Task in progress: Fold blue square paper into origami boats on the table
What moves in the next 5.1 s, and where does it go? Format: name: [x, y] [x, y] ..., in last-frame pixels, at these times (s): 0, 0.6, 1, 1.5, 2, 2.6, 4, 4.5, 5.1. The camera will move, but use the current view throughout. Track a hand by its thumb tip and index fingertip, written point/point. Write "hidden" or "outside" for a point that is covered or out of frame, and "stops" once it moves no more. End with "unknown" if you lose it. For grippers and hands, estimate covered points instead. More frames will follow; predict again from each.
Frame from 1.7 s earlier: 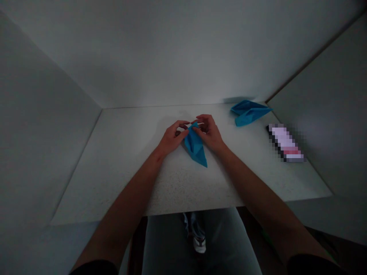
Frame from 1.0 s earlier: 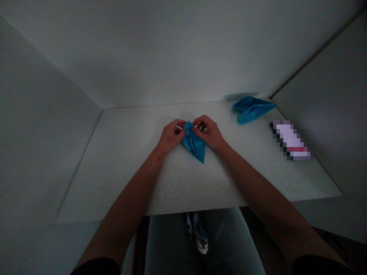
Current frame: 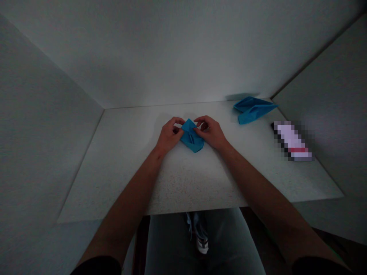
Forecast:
blue origami paper boat: [192, 135] [193, 137] [193, 142] [191, 140] [190, 138] [190, 136] [183, 135] [190, 127] [186, 131]
left hand: [184, 130]/[185, 123] [182, 130]/[187, 125] [190, 132]/[185, 127] [186, 125]/[183, 127] [193, 132]/[187, 125] [189, 126]/[189, 124] [181, 119]/[179, 120] [175, 117]/[175, 125] [165, 111]/[168, 120]
right hand: [194, 129]/[194, 123] [194, 129]/[193, 121] [193, 132]/[191, 125] [194, 136]/[190, 127] [195, 131]/[190, 121] [198, 127]/[197, 116] [187, 135]/[186, 134] [199, 125]/[198, 123] [193, 129]/[195, 126]

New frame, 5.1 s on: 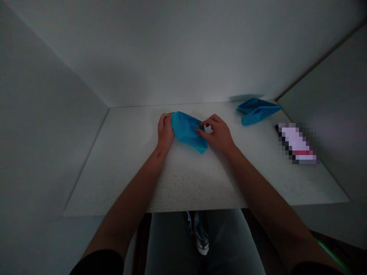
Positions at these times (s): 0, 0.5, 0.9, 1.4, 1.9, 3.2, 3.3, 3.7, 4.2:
blue origami paper boat: [189, 131] [194, 139] [196, 140] [198, 134] [202, 127] [181, 119] [181, 118] [190, 109] [166, 134]
left hand: [169, 111]/[172, 120] [182, 114]/[180, 126] [190, 119]/[187, 128] [191, 124]/[193, 129] [183, 116]/[184, 121] unknown
right hand: [196, 129]/[198, 126] [194, 131]/[197, 125] [197, 128]/[200, 125] [218, 111]/[218, 118] [232, 107]/[227, 110] [194, 135]/[194, 113] [193, 135]/[191, 114] [212, 113]/[209, 114] [214, 114]/[215, 113]

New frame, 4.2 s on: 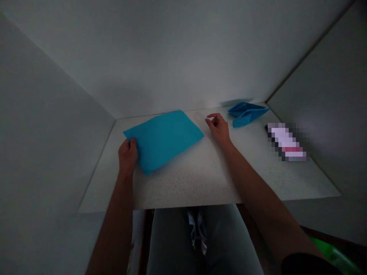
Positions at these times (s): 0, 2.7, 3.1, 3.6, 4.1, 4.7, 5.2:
blue origami paper boat: [163, 139] [119, 165] stops
blue origami paper boat: [249, 118] [197, 123] [198, 130] [193, 137] [193, 132] [199, 126] [191, 126]
left hand: [133, 139]/[135, 145] [192, 129]/[190, 128] [193, 129]/[189, 136] [193, 125]/[190, 127] [181, 119]/[180, 125] [196, 129]/[189, 127] [183, 119]/[183, 122]
right hand: [205, 119]/[207, 118] [206, 119]/[201, 118] [198, 123]/[198, 122] [194, 131]/[192, 125] [198, 128]/[195, 120] [203, 121]/[205, 114] [196, 131]/[197, 116]

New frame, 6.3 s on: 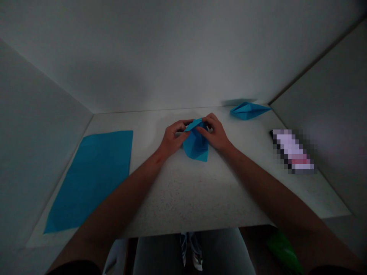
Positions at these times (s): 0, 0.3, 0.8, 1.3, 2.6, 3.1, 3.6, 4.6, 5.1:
blue origami paper boat: [196, 141] [198, 131] [200, 131] [189, 130] [195, 120] [121, 140] [79, 179] [93, 177] [93, 177]
left hand: [192, 129]/[184, 136] [189, 126]/[184, 127] [182, 119]/[178, 121] [171, 113]/[169, 114] [161, 111]/[161, 117] [96, 162]/[89, 164] [48, 214]/[51, 207] [123, 177]/[117, 162] [239, 119]/[240, 113]
right hand: [195, 128]/[197, 124] [204, 119]/[206, 124] [226, 108]/[222, 117] [210, 115]/[211, 118] [227, 108]/[222, 109] [216, 111]/[217, 114] [216, 111]/[218, 114] [211, 113]/[211, 116] unknown

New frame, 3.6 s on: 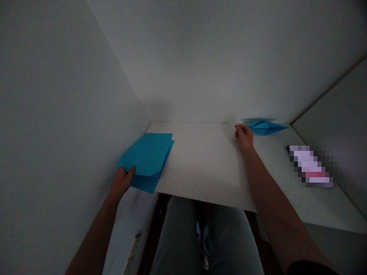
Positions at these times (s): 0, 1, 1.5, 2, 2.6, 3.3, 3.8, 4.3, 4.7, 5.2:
blue origami paper boat: [266, 128] [266, 128] [266, 128] [251, 121] [218, 135] [210, 143] [210, 145] [208, 138] [212, 135] [212, 137]
left hand: [134, 167]/[132, 166] [167, 159]/[163, 150] [255, 133]/[257, 129] [238, 122]/[240, 120] [211, 139]/[214, 137] [214, 139]/[212, 137] [210, 132]/[207, 135] [197, 125]/[197, 131] [211, 136]/[203, 132] [205, 131]/[204, 133]

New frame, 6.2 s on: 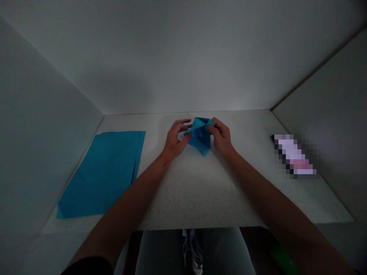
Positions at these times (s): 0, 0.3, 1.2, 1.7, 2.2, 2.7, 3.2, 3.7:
blue origami paper boat: [200, 134] [200, 131] [204, 127] [140, 139] [96, 173] [106, 166] stops
left hand: [193, 132]/[188, 132] [184, 123]/[179, 128] [178, 119]/[173, 125] [103, 147]/[101, 149] [70, 205]/[42, 217] [117, 184]/[105, 170] [118, 210]/[115, 185] [104, 206]/[107, 202]
right hand: [206, 125]/[210, 132] [225, 113]/[229, 124] [237, 111]/[236, 116] [223, 111]/[227, 115] [224, 116]/[227, 117] [224, 116]/[227, 117] [221, 111]/[227, 118] [222, 113]/[226, 118]

